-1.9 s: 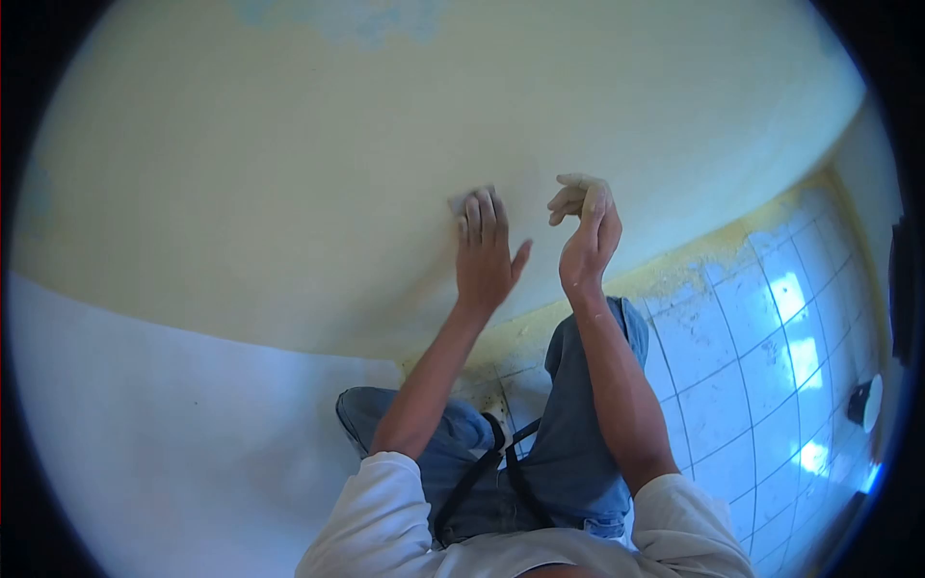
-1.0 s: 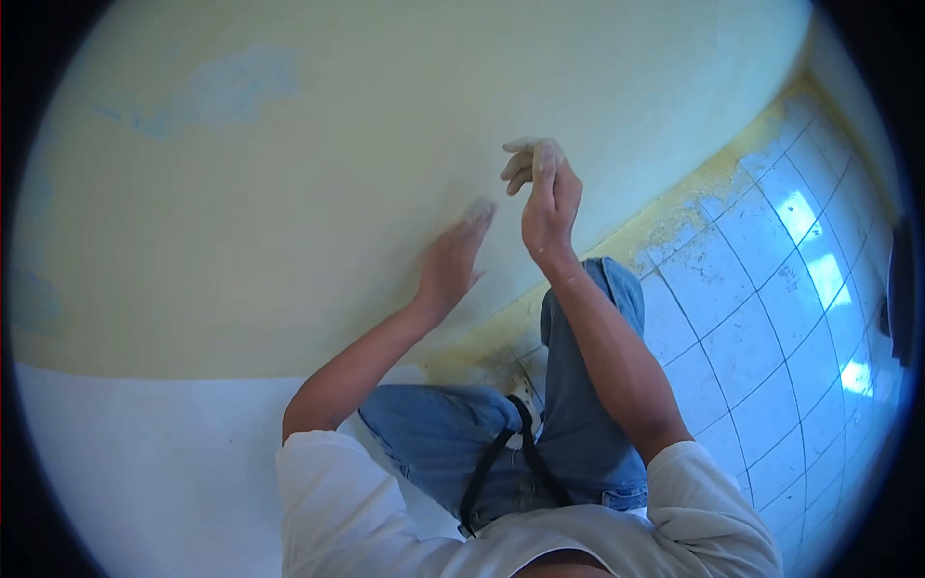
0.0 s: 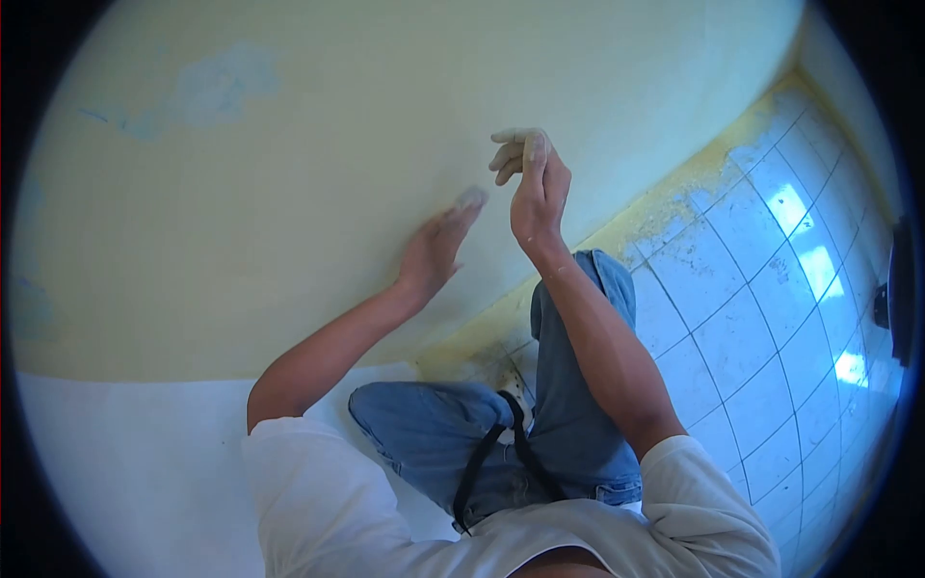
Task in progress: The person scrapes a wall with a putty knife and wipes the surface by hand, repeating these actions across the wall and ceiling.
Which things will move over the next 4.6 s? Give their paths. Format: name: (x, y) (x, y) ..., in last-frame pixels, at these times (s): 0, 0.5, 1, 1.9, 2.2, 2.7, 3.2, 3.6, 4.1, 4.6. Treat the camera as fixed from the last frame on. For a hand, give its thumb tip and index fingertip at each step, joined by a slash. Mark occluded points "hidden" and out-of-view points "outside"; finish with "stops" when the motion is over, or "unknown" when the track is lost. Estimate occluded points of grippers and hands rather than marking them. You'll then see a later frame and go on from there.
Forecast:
small gray piece of sandpaper: (471, 199) (469, 208) (492, 188) (320, 303) (314, 305) (271, 380) (266, 390) (273, 393) (296, 382) (299, 373)
left hand: (470, 262)/(476, 206) (467, 265)/(476, 210) (492, 227)/(499, 191) (387, 301)/(334, 291) (350, 275)/(330, 293) (260, 381)/(274, 374) (258, 382)/(272, 378) (266, 387)/(273, 386) (292, 378)/(304, 371) (293, 370)/(298, 369)
right hand: (542, 134)/(501, 142) (545, 128)/(504, 136) (546, 132)/(500, 139) (562, 135)/(519, 139) (430, 210)/(410, 215) (369, 284)/(365, 287) (316, 399)/(328, 395) (286, 395)/(295, 407) (295, 356)/(296, 360) (284, 371)/(287, 374)

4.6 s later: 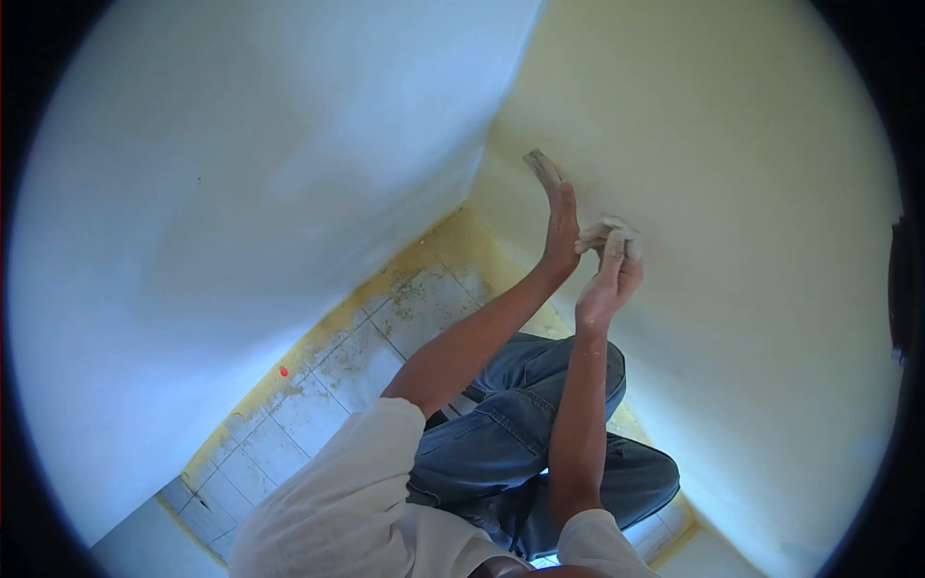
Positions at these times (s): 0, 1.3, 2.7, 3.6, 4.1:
small gray piece of sandpaper: (536, 162) (585, 144) (592, 129) (573, 156) (570, 147)
left hand: (557, 169)/(529, 148) (628, 202)/(597, 149) (653, 176)/(600, 122) (619, 212)/(583, 155) (620, 183)/(565, 144)
right hand: (621, 231)/(604, 218) (663, 273)/(639, 255) (695, 302)/(670, 266) (704, 297)/(676, 262) (695, 295)/(665, 262)

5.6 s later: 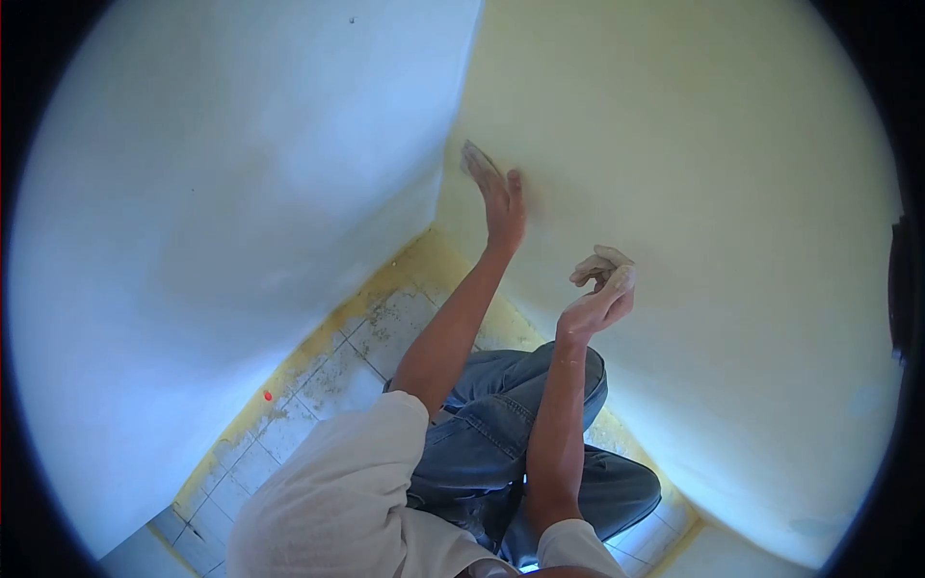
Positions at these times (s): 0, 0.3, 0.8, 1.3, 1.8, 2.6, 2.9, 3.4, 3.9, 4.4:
small gray piece of sandpaper: (473, 156) (470, 146) (458, 146) (443, 176) (473, 195) (467, 182) (475, 182) (469, 190) (521, 219) (512, 198)
left hand: (517, 165)/(472, 143) (519, 162)/(471, 134) (500, 170)/(463, 139) (465, 187)/(447, 180) (470, 204)/(471, 199) (489, 198)/(489, 193) (496, 191)/(487, 184) (514, 204)/(486, 196) (523, 236)/(503, 216) (558, 227)/(523, 200)
right hand: (638, 273)/(600, 250) (637, 265)/(598, 241) (626, 264)/(586, 241) (615, 268)/(578, 249) (600, 270)/(558, 253) (630, 280)/(594, 259) (627, 275)/(590, 257) (621, 271)/(585, 254) (624, 271)/(585, 253) (630, 266)/(593, 248)

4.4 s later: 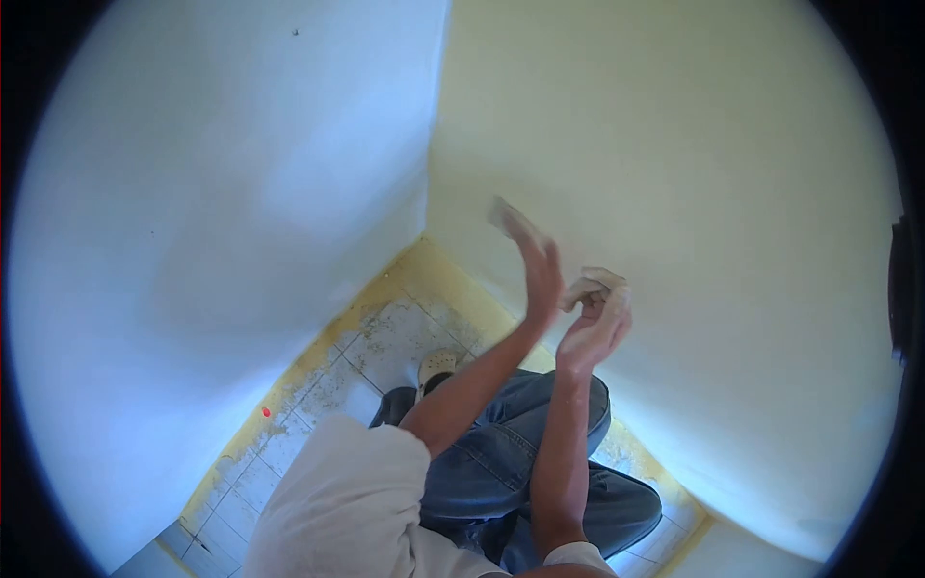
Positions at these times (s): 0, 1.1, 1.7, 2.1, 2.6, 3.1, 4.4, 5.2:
small gray piece of sandpaper: (504, 214) (500, 225) (557, 267) (569, 287) (567, 276) (607, 286) (593, 274) (673, 320)
left hand: (553, 243)/(515, 214) (552, 247)/(518, 232) (583, 303)/(561, 266) (556, 233)/(567, 258) (528, 218)/(554, 253) (522, 215)/(526, 248) (539, 270)/(518, 266) (549, 287)/(526, 277)
right hand: (629, 289)/(590, 271) (644, 309)/(608, 285) (662, 323)/(627, 297) (719, 393)/(697, 369) (583, 313)/(544, 280) (653, 336)/(619, 283) (660, 301)/(637, 259) (721, 363)/(697, 323)

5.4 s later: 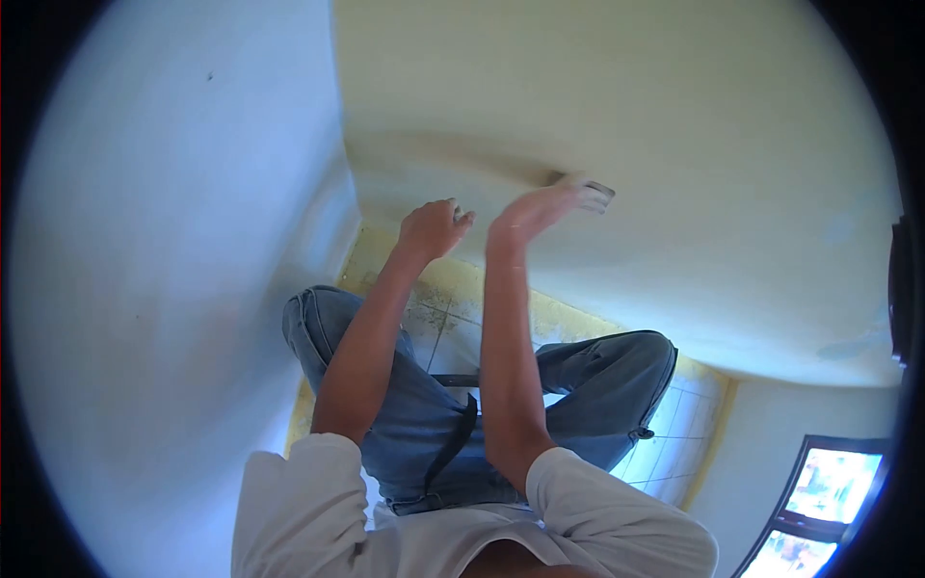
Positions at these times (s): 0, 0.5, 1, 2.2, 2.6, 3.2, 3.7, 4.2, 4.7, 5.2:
small gray piece of sandpaper: (596, 194) (587, 231) (571, 236) (578, 217) (610, 210) (640, 216) (639, 254) (609, 247) (610, 255) (598, 257)
left hand: (472, 215)/(449, 218) (459, 208)/(436, 218) (466, 206)/(440, 210) (461, 209)/(439, 214) (461, 209)/(437, 217) (473, 215)/(444, 219) (472, 221)/(445, 224) (474, 221)/(445, 225) (476, 228)/(448, 228) (485, 230)/(459, 234)
right hand: (578, 184)/(588, 190) (600, 231)/(590, 237) (572, 219)/(592, 239) (519, 192)/(554, 202) (554, 199)/(595, 203) (593, 198)/(621, 207) (631, 247)/(620, 248) (645, 253)/(628, 247) (654, 267)/(636, 241) (649, 264)/(628, 237)

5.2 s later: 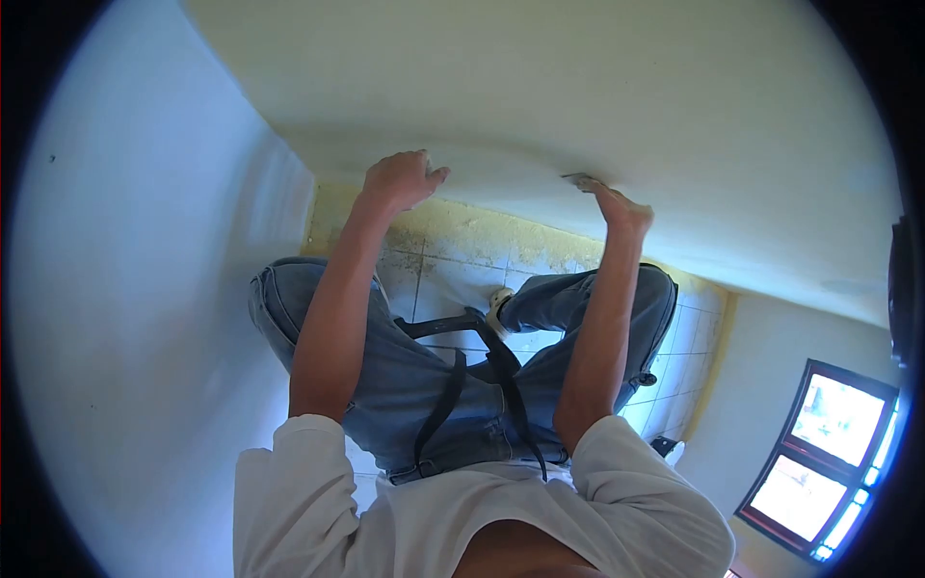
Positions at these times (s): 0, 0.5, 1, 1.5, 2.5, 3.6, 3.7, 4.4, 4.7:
small gray piece of sandpaper: (581, 182) (544, 183) (525, 180) (496, 164) (468, 162) (466, 173) (468, 174) (465, 170) (480, 176)
left hand: (445, 171)/(417, 178) (488, 208)/(463, 203) (488, 211)/(465, 198) (465, 207)/(439, 193) (463, 190)/(435, 183) (436, 176)/(415, 171) (438, 178)/(416, 174) (423, 171)/(399, 161) (441, 179)/(417, 173)
right hand: (639, 188)/(613, 159) (615, 190)/(585, 163) (594, 176)/(566, 152) (560, 175)/(517, 153) (544, 158)/(501, 138) (536, 188)/(490, 171) (525, 184)/(483, 175) (508, 157)/(493, 138) (530, 183)/(498, 157)

